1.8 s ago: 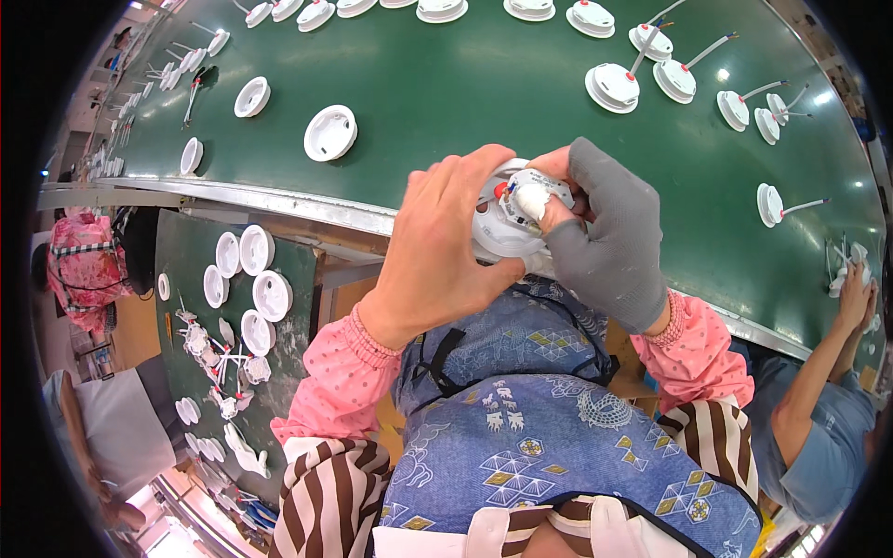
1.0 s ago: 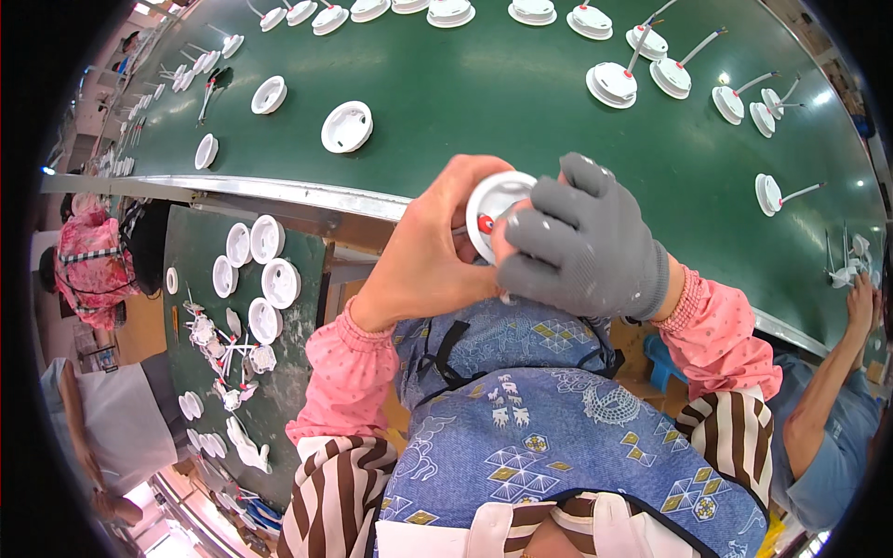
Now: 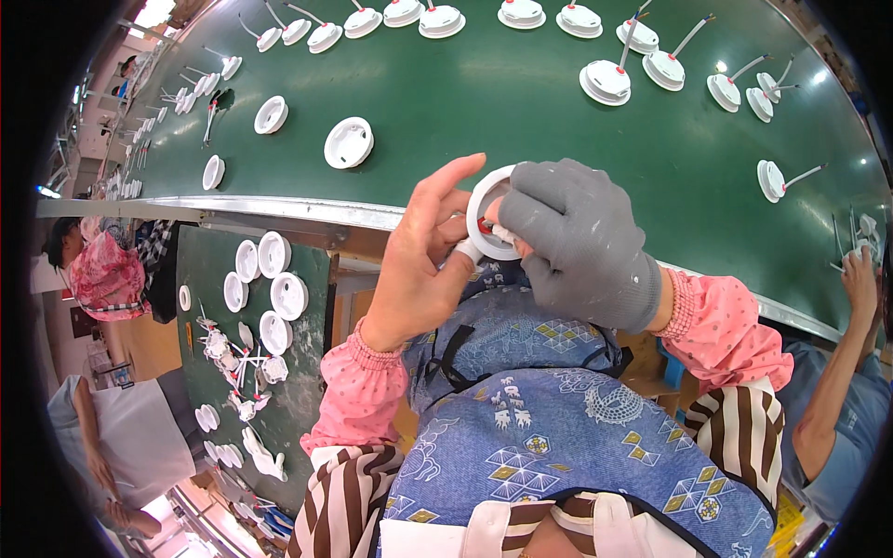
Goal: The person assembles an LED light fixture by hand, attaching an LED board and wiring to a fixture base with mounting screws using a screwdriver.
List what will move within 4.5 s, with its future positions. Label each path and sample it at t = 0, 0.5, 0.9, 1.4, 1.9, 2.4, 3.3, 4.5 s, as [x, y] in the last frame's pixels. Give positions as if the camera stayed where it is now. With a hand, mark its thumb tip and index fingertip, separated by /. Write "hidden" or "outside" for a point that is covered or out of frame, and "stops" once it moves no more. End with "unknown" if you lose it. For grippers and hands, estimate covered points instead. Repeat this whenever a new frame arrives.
white round fixture housing: [502, 212] [497, 246] [479, 260] [470, 257] [446, 238] [398, 229] [403, 230] [410, 204]
LED board with white wire: [500, 230] [525, 244] [539, 256] [525, 241] [492, 230] [434, 230] [431, 227] [430, 199]
left hand: [475, 251]/[472, 163] [465, 264]/[465, 202] [463, 286]/[485, 273] [464, 296]/[486, 283] [434, 261]/[455, 224] [429, 266]/[388, 199] [418, 231]/[405, 204] [415, 216]/[409, 178]
right hand: [517, 244]/[505, 219] [522, 278]/[473, 203] [523, 300]/[491, 230] [515, 293]/[489, 226] [482, 267]/[455, 192] [485, 227]/[452, 200] [449, 216]/[439, 188] [451, 192]/[448, 179]

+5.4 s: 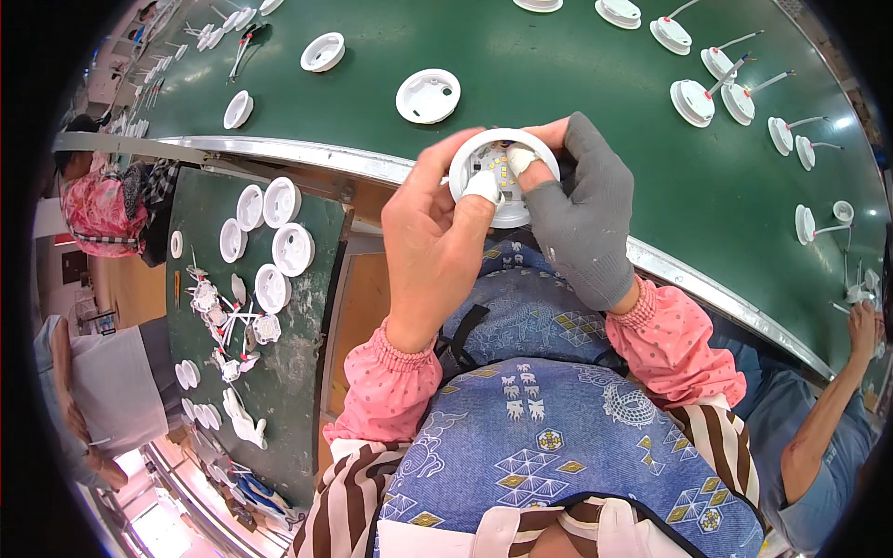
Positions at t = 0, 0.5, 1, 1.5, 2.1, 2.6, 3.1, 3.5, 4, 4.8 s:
white round fixture housing: [504, 177] [511, 196] [681, 86] [685, 115] [701, 122] stops
white round fixture housing: [427, 96] [427, 96] [427, 96] [427, 96] [427, 96] [427, 96] [427, 96] [427, 96] [427, 96] [511, 164]
LED board with white wire: [500, 173] [508, 191] hidden hidden hidden hidden hidden hidden hidden hidden
LED board with white wire: [266, 329] [266, 329] [266, 329] [266, 329] [242, 374] [309, 325] [479, 342] [587, 255] [679, 246] [656, 228]
left hand: [476, 183]/[485, 149] [489, 194]/[500, 163] [491, 238]/[481, 187] [261, 347]/[253, 332] [247, 376]/[240, 367] [269, 376]/[254, 346] [417, 322]/[426, 314] [493, 276]/[498, 269] [480, 188]/[497, 187] [482, 198]/[510, 120]
right hand: [522, 167]/[521, 149] [534, 194]/[531, 172] [688, 97]/[685, 71] [687, 125]/[671, 89] [272, 358]/[266, 342] [335, 312]/[299, 321] [483, 326]/[459, 317] [595, 259]/[568, 244] [688, 239]/[681, 220] [670, 219]/[661, 206]

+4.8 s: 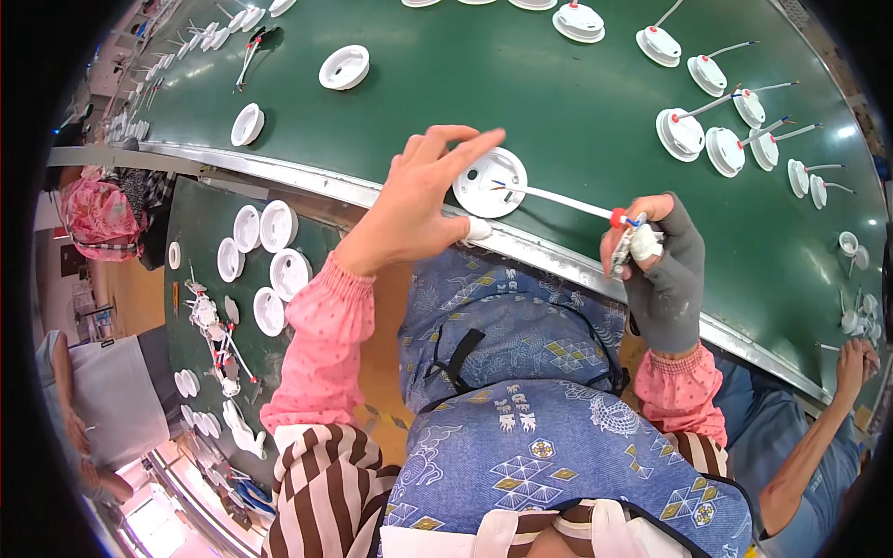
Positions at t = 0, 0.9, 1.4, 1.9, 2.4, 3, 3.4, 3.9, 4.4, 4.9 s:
white round fixture housing: [490, 183] [536, 196] [533, 211] [536, 206] [515, 229] [520, 242] [552, 274] [532, 268] [512, 263] [486, 259]
LED board with white wire: [632, 244] [546, 211] [530, 216] [530, 228] [550, 241] [574, 257] [589, 267] [563, 261] [540, 252] [496, 263]
left hand: [464, 215]/[491, 138] [525, 233]/[534, 142] [524, 237]/[540, 146] [511, 248]/[523, 160] [499, 247]/[477, 146] [478, 252]/[490, 188] [514, 292]/[528, 291] [505, 306]/[516, 301] [481, 284]/[487, 266] [483, 285]/[455, 199]
right hand: [644, 236]/[636, 223] [568, 216]/[555, 184] [557, 217]/[545, 182] [550, 237]/[541, 207] [534, 262]/[525, 233] [543, 282]/[502, 210] [574, 308]/[536, 224] [552, 308]/[517, 229] [533, 299]/[501, 214] [498, 290]/[455, 200]

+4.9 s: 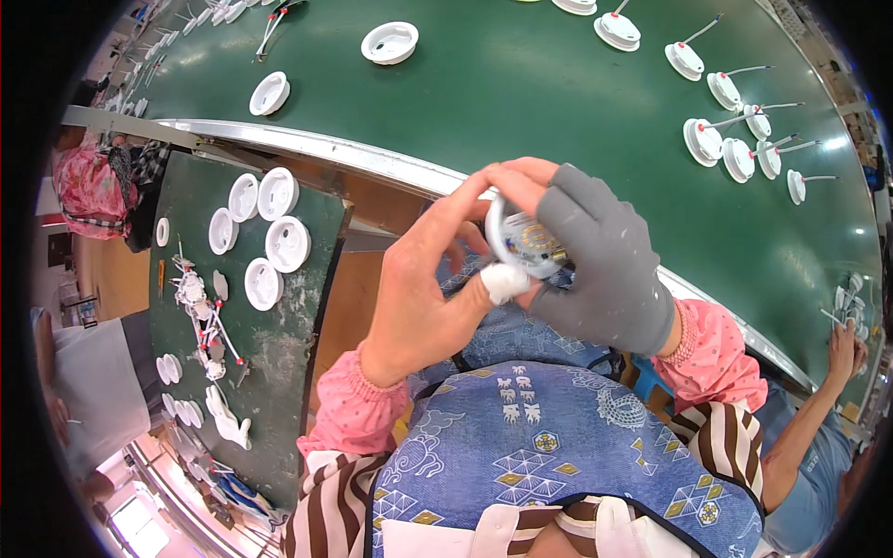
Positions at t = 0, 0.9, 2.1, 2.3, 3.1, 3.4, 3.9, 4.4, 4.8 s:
white round fixture housing: [525, 237] [506, 207] [494, 211] [498, 191] [511, 160] [497, 190] [498, 182] [484, 153] [498, 175]
LED board with white wire: [534, 243] [511, 227] [493, 212] [496, 190] [507, 155] [494, 186] [498, 175] [486, 145] [499, 169]
left hand: [516, 266]/[493, 176] [496, 249]/[467, 179] [475, 215]/[477, 179] [479, 200]/[480, 163] [487, 195]/[472, 127] [465, 191]/[480, 148] [478, 171]/[491, 139] [470, 153]/[470, 130] [479, 173]/[483, 152]
right hand: [529, 272]/[499, 174] [541, 260]/[513, 184] [525, 197]/[511, 176] [517, 192]/[514, 173] [532, 166]/[533, 153] [525, 175]/[518, 147] [516, 168]/[509, 148] [511, 147]/[507, 125] [525, 175]/[517, 148]

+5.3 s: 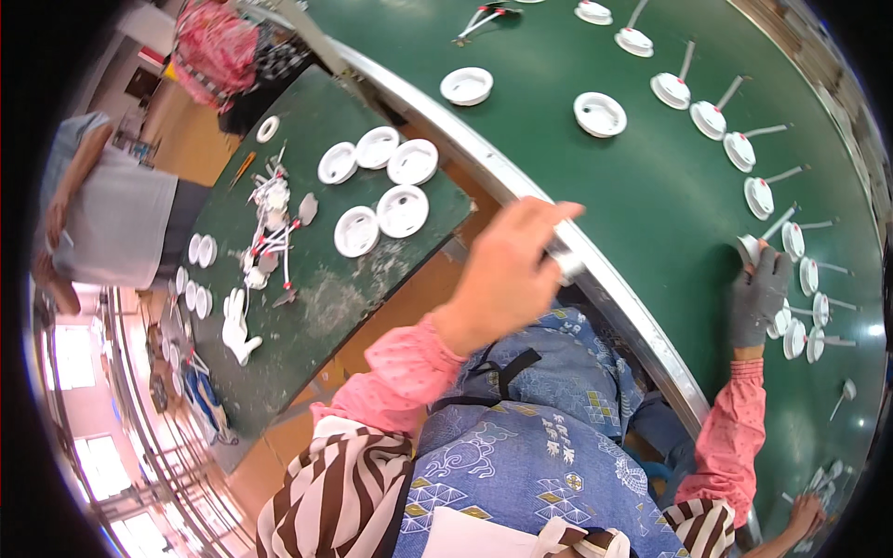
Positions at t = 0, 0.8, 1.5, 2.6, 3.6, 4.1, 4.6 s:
white round fixture housing: [749, 251] [726, 258] stops
white round fixture housing: [600, 114] [600, 114] [600, 114] [600, 114] [633, 205] [668, 233] [677, 242]
LED board with white wire: [495, 13] [490, 19] [630, 248] [770, 302] [685, 276] [660, 241] [658, 246]
left hand: [543, 253]/[568, 203] [483, 26]/[477, 23] [589, 259]/[594, 267] [520, 189]/[557, 181] [595, 237]/[611, 175] [623, 267]/[652, 194] [632, 266]/[655, 199]
right hand: [751, 265]/[763, 241] [668, 312]/[668, 272] [640, 257]/[620, 230] [766, 309]/[764, 271] [694, 275]/[685, 261] [667, 258]/[675, 229] [661, 254]/[666, 238]

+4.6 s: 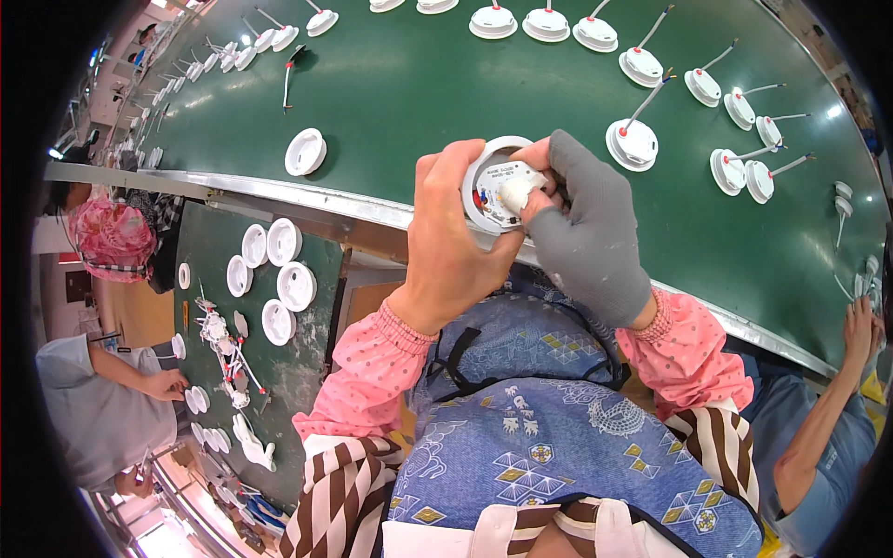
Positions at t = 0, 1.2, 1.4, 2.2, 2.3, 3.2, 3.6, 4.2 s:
white round fixture housing: [505, 184] [515, 217] [529, 249] [526, 278] [526, 275] [506, 261] [507, 300] [508, 291]
LED board with white wire: [505, 193] [520, 237] [538, 253] [545, 259] [545, 260] [522, 255] hidden hidden
left hand: [515, 218]/[479, 144] [471, 248]/[472, 170] [482, 269]/[482, 179] [496, 297]/[509, 295] [499, 306]/[511, 304] [475, 294]/[488, 284] [476, 325]/[485, 318] [483, 315]/[496, 303]
right hand: [526, 194]/[523, 173] [554, 251]/[537, 199] [538, 286]/[515, 206] [532, 312]/[511, 237] [535, 308]/[512, 234] [519, 299]/[492, 222] [522, 338]/[480, 264] [517, 325]/[493, 256]

